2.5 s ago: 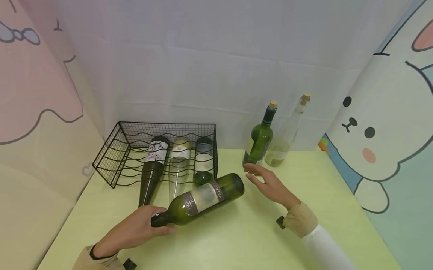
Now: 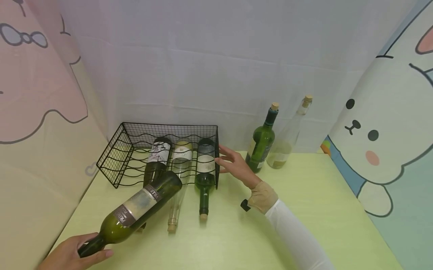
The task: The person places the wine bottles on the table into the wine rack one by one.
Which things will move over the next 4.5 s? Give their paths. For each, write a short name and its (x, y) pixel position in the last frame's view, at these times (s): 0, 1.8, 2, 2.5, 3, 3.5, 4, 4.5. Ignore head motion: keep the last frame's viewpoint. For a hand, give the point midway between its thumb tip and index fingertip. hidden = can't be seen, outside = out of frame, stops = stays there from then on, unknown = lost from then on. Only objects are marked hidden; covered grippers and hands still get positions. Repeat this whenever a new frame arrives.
olive green wine bottle with purple and cream label: (135, 209) hidden (99, 207) (109, 194) (115, 188) (121, 180) (126, 172) (128, 166)

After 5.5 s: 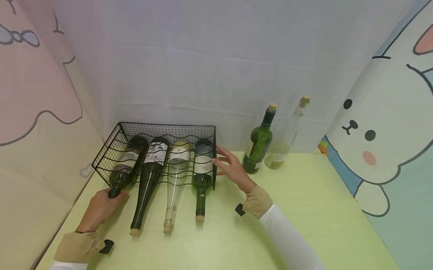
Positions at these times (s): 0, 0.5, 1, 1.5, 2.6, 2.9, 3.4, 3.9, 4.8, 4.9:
green wine bottle with blue and cream label: (259, 142) (259, 142) (259, 142) (259, 142) (259, 142) (259, 142) (259, 143) (266, 154) (293, 179) (293, 182)
left hand: (121, 197) (122, 198) (121, 200) (120, 200) (127, 183) (184, 195) (219, 207) (218, 207) (214, 209) (213, 209)
right hand: (214, 152) (214, 152) (214, 152) (216, 154) (264, 157) (255, 154) (249, 154) (255, 167) (287, 194) (290, 195)

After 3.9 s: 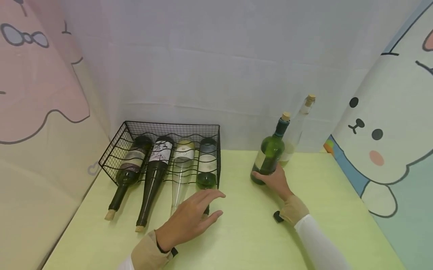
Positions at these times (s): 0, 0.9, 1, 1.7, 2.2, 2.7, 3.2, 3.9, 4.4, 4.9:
green wine bottle with blue and cream label: (271, 152) (298, 177) (298, 180) (284, 189) (275, 197) (272, 204) (268, 211) (265, 212) (262, 212) (260, 211)
left hand: (223, 205) (219, 206) (218, 207) (217, 201) (225, 196) (239, 213) (245, 224) (242, 229) (237, 232) (236, 231)
right hand: (259, 166) (291, 193) (295, 194) (298, 198) (300, 197) (298, 199) (293, 203) (287, 205) (284, 206) (281, 200)

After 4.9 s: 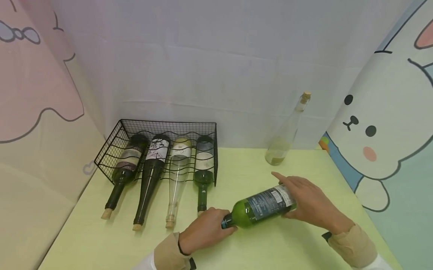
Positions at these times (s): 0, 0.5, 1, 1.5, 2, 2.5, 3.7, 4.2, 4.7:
green wine bottle with blue and cream label: (257, 208) (255, 205) (251, 202) (239, 184) (221, 161) (201, 149) (199, 152) (201, 152) (203, 151)
left hand: (233, 228) (230, 226) (226, 221) (216, 212) (201, 189) (190, 183) (199, 186) (205, 184) (209, 180)
right hand: (277, 196) (280, 192) (281, 187) (276, 176) (255, 168) (231, 158) (216, 154) stops

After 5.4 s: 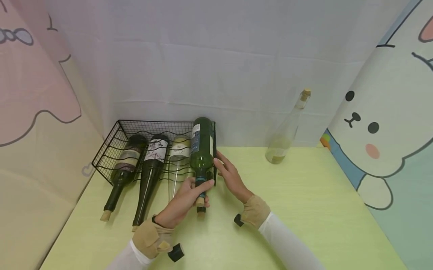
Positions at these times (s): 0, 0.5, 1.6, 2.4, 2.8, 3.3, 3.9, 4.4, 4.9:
left hand: (207, 182) (206, 181) (203, 179) (205, 179) (204, 178) (195, 177) (171, 173) (248, 211) (272, 215)

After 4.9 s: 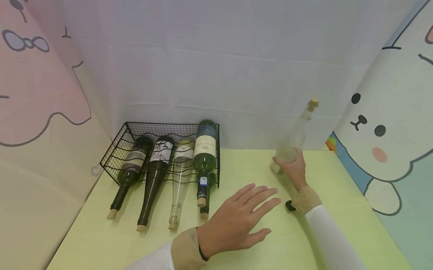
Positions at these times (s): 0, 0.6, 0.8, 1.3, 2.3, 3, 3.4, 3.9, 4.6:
clear glass wine bottle with white and gold label: (293, 142) (312, 169) (320, 175) (318, 184) (297, 208) (291, 212) (288, 213) (284, 210) (285, 201)
left hand: (274, 217) (273, 217) (272, 216) (269, 214) (269, 215) (261, 231) (253, 231) (247, 229) (242, 226)
right hand: (282, 152) (300, 180) (310, 186) (318, 199) (317, 208) (312, 208) (307, 210) (304, 204) (321, 191)

